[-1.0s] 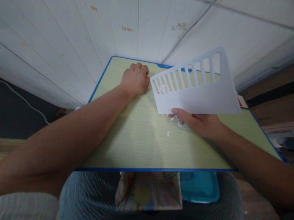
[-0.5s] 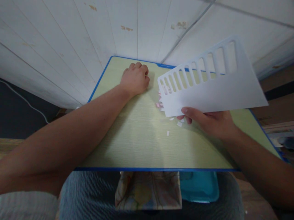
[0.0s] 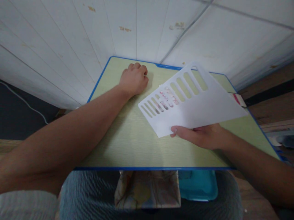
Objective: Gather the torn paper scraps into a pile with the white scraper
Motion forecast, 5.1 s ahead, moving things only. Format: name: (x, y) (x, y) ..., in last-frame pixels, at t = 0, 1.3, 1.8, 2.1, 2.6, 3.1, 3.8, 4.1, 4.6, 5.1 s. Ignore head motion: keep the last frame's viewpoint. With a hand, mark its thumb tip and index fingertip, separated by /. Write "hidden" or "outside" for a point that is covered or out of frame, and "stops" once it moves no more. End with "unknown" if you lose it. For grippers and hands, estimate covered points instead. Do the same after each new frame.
white slotted plastic scraper: (191, 105) (185, 115) (183, 115) (186, 110) (201, 87) (194, 98) (179, 119) (203, 86) (219, 75) (234, 80)
right hand: (172, 128)/(173, 136) (170, 145)/(176, 157) (167, 146)/(174, 156) (168, 142)/(181, 154) (171, 110)/(181, 120) (169, 127)/(181, 135) (169, 151)/(178, 158) (178, 113)/(185, 120) (182, 98)/(191, 107) (200, 103)/(207, 111)

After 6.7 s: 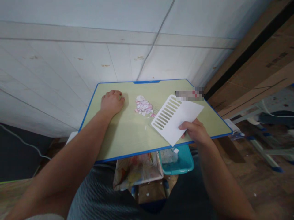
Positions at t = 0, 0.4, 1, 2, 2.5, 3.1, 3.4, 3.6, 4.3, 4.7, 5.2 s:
white slotted plastic scraper: (176, 118) (179, 112) (183, 103) (179, 107) (178, 112) (183, 102) (183, 101) (177, 99) (178, 102) (173, 107) (176, 116)

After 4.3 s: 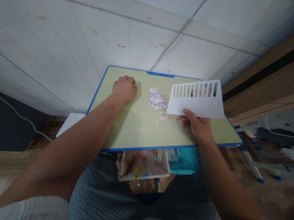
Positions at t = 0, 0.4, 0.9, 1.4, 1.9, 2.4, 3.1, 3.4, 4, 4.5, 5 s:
white slotted plastic scraper: (197, 101) (190, 106) (189, 115) (203, 110) (203, 100) (191, 102) (189, 118) (195, 115) (195, 109) (182, 122) (180, 117)
right hand: (180, 110)/(182, 116) (180, 116)/(183, 122) (188, 125)/(189, 119) (193, 120)/(195, 117) (195, 107)/(197, 106) (177, 112)/(178, 118) (175, 129)/(180, 141) (182, 126)/(185, 129) (182, 118)/(184, 126) (172, 134)/(176, 140) (168, 128)/(171, 139)

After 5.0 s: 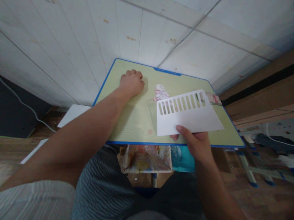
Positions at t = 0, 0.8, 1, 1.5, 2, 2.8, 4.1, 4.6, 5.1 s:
white slotted plastic scraper: (187, 115) (175, 115) (177, 117) (161, 95) (163, 105) (177, 115) (197, 117) (192, 121) (197, 119)
left hand: (141, 81)/(141, 77) (141, 81)/(141, 79) (141, 82)/(142, 79) (124, 67)/(125, 66) (140, 67)/(128, 77) (130, 97)/(127, 89) (140, 84)/(136, 76) (137, 83)/(134, 78) (137, 83)/(134, 78)
right hand: (174, 125)/(176, 136) (165, 128)/(169, 137) (169, 128)/(172, 135) (148, 108)/(151, 113) (153, 118)/(158, 124) (169, 128)/(170, 127) (180, 126)/(186, 136) (178, 131)/(184, 140) (182, 128)/(186, 137)

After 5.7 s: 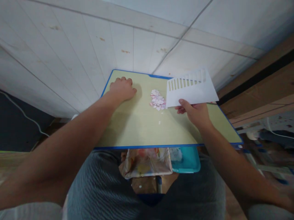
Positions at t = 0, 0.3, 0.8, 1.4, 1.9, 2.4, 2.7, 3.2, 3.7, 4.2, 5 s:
white slotted plastic scraper: (191, 90) (182, 77) (167, 87) (148, 93) (171, 92) (155, 97) (168, 90) (190, 86) (194, 94) (175, 103) (177, 117)
pile of torn paper scraps: (158, 101) (158, 101) (153, 107) (148, 116) (147, 110) (149, 104) (152, 103) (150, 102) stops
left hand: (134, 89)/(131, 85) (133, 87)/(133, 83) (133, 86)/(133, 84) (122, 75)/(123, 73) (125, 77)/(124, 74) (127, 73)/(125, 73) (127, 75)/(126, 73) (126, 77)/(126, 73) (127, 77)/(126, 74) (125, 79)/(127, 75) (123, 78)/(129, 72)
right hand: (176, 99)/(179, 105) (172, 87)/(175, 91) (163, 96)/(168, 100) (146, 106)/(149, 111) (162, 104)/(168, 109) (149, 110)/(151, 114) (159, 102)/(161, 109) (181, 96)/(184, 104) (177, 104)/(181, 109) (162, 115)/(165, 125) (164, 131)/(173, 142)

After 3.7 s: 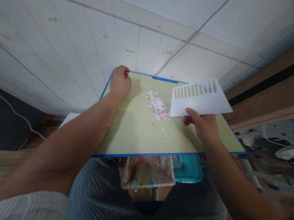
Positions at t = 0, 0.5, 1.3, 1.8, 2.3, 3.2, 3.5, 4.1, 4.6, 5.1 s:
white slotted plastic scraper: (200, 100) (181, 108) (183, 123) (183, 125) (197, 114) (195, 112) (191, 107) (197, 106) (192, 104) (194, 106)
left hand: (130, 77)/(128, 74) (127, 79)/(129, 75) (125, 78)/(131, 72) (125, 77)/(131, 71) (137, 86)/(140, 80) (141, 89)/(143, 82) stops
right hand: (182, 109)/(186, 115) (166, 120)/(169, 130) (169, 138)/(177, 150) (169, 139)/(178, 149) (181, 122)/(184, 128) (179, 122)/(183, 129) (174, 118)/(178, 127) (178, 115)/(180, 122) (176, 114)/(177, 122) (178, 118)/(180, 125)

